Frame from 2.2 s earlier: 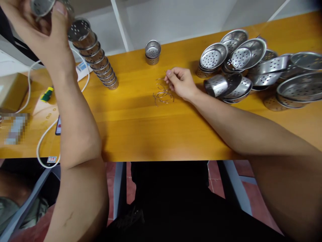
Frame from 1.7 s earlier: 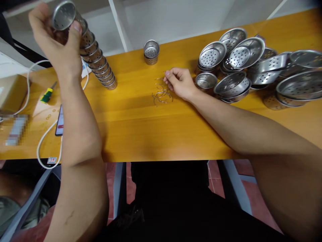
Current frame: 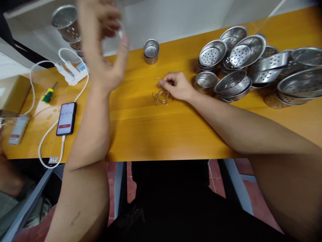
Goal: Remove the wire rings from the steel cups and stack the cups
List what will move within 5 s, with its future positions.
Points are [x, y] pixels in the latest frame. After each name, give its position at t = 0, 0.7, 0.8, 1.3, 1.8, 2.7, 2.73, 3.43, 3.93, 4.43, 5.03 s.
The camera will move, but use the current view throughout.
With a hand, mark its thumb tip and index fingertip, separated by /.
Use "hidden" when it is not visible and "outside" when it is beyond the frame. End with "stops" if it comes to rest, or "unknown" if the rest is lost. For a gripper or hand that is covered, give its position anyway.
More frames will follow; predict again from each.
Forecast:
perforated steel cup: [205, 82] [180, 83] [177, 83] [160, 84] [157, 83] [158, 83] [158, 83] [131, 74] [129, 75] stops
perforated steel cup: [151, 48] [151, 48] [151, 48] [151, 48] [151, 48] [151, 48] [151, 48] [151, 48] [151, 48] [151, 48] [154, 39]
right hand: [151, 83]/[161, 86] [179, 87]/[198, 78] [178, 81]/[198, 77] [159, 97]/[162, 85] [148, 84]/[166, 93] [150, 73]/[169, 82] [150, 72]/[170, 81] [157, 85]/[168, 87] [158, 86]/[168, 89] [158, 85]/[167, 88] [160, 82]/[164, 85]

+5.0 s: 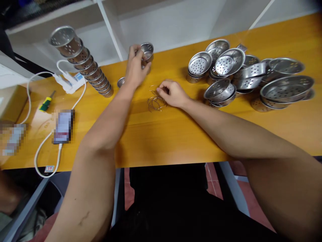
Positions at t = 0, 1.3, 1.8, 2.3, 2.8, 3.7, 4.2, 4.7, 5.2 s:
perforated steel cup: [146, 52] [149, 89] [149, 89] [150, 90] [149, 90] [136, 80] [123, 77] [124, 78] [125, 79]
thin wire ring: hidden hidden hidden hidden [151, 91] [162, 82] [155, 88] stops
left hand: [152, 66]/[145, 63] [151, 100]/[150, 79] [150, 99]/[147, 77] [152, 100]/[151, 80] [154, 99]/[152, 79] [142, 85]/[132, 68] [129, 81]/[126, 73] unknown
right hand: [154, 89]/[159, 92] [149, 105]/[143, 91] [147, 101]/[145, 83] [145, 103]/[148, 94] [144, 95]/[155, 98] [159, 64]/[162, 82] [151, 77]/[159, 87] [153, 79]/[158, 89] [152, 80]/[158, 89]

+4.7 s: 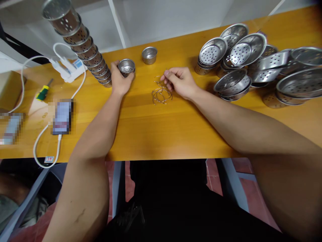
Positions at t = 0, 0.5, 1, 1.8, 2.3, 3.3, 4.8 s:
perforated steel cup: [61, 15] [61, 15] [61, 15] outside outside stops
tall stack of steel cups: [92, 57] [92, 57] [92, 57] [96, 44] [96, 40] stops
perforated steel cup: [126, 66] [127, 68] [133, 64] stops
perforated steel cup: [149, 55] [149, 55] [149, 55] [149, 55] [149, 55] [161, 66] [154, 78]

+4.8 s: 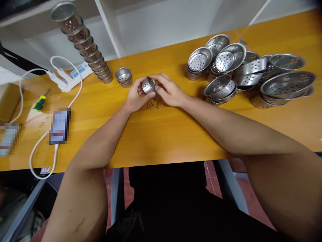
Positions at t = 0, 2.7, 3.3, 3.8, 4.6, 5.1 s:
perforated steel cup: [148, 85] [120, 71] [122, 71] [121, 72] stops
left hand: [151, 99]/[148, 78] [126, 80]/[118, 67] [126, 74]/[128, 75] unknown
right hand: [151, 89]/[145, 80] [159, 74]/[159, 85] [158, 75]/[158, 86] [151, 83]/[157, 92] [164, 78]/[176, 72] [167, 71]/[177, 72]

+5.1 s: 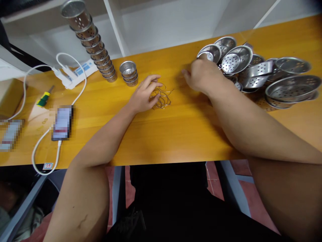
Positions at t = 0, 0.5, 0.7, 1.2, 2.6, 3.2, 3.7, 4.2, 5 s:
perforated steel cup: [206, 58] [151, 83] [151, 84] [153, 88] [152, 87] [138, 75] [126, 63] stops
thin wire ring: hidden hidden hidden hidden [170, 65] [160, 85] [159, 88] [158, 87] [161, 88]
left hand: [159, 97]/[162, 87] [157, 96]/[148, 67] [156, 98]/[152, 72] [156, 101]/[156, 80] [159, 99]/[153, 79] unknown
right hand: [172, 71]/[181, 73] [151, 95]/[157, 97] [151, 97]/[156, 95] [152, 102]/[147, 93] [170, 59]/[170, 77] [158, 79]/[162, 88] [156, 82]/[161, 90] [153, 85]/[162, 91] [159, 88]/[167, 85]

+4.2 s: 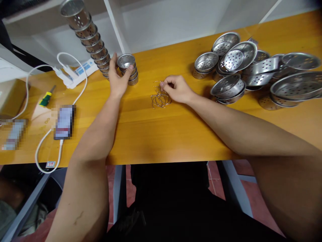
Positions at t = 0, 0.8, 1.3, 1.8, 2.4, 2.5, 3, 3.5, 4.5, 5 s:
perforated steel cup: [206, 62] [206, 62] [206, 60] [174, 56] [155, 84] [155, 82] [154, 80] [156, 81] [148, 81] [138, 71]
thin wire ring: [159, 86] [162, 87] [164, 97] hidden hidden hidden hidden hidden hidden hidden
thin wire ring: hidden hidden hidden hidden hidden hidden hidden [156, 82] [170, 78] [162, 85]
left hand: [134, 78]/[134, 62] [130, 65]/[132, 59] [133, 72]/[118, 50] [158, 89]/[154, 66] [155, 95]/[154, 71] [155, 94]/[153, 71] [154, 93]/[153, 69] [158, 94]/[156, 70] [151, 95]/[149, 68] unknown
right hand: [153, 84]/[163, 90] [159, 87]/[168, 84] [178, 77]/[197, 72] [164, 72]/[178, 69] [150, 97]/[146, 79] [151, 95]/[147, 77] [148, 91]/[153, 91] [146, 86]/[168, 88] [164, 68]/[171, 77] [159, 82]/[165, 85]

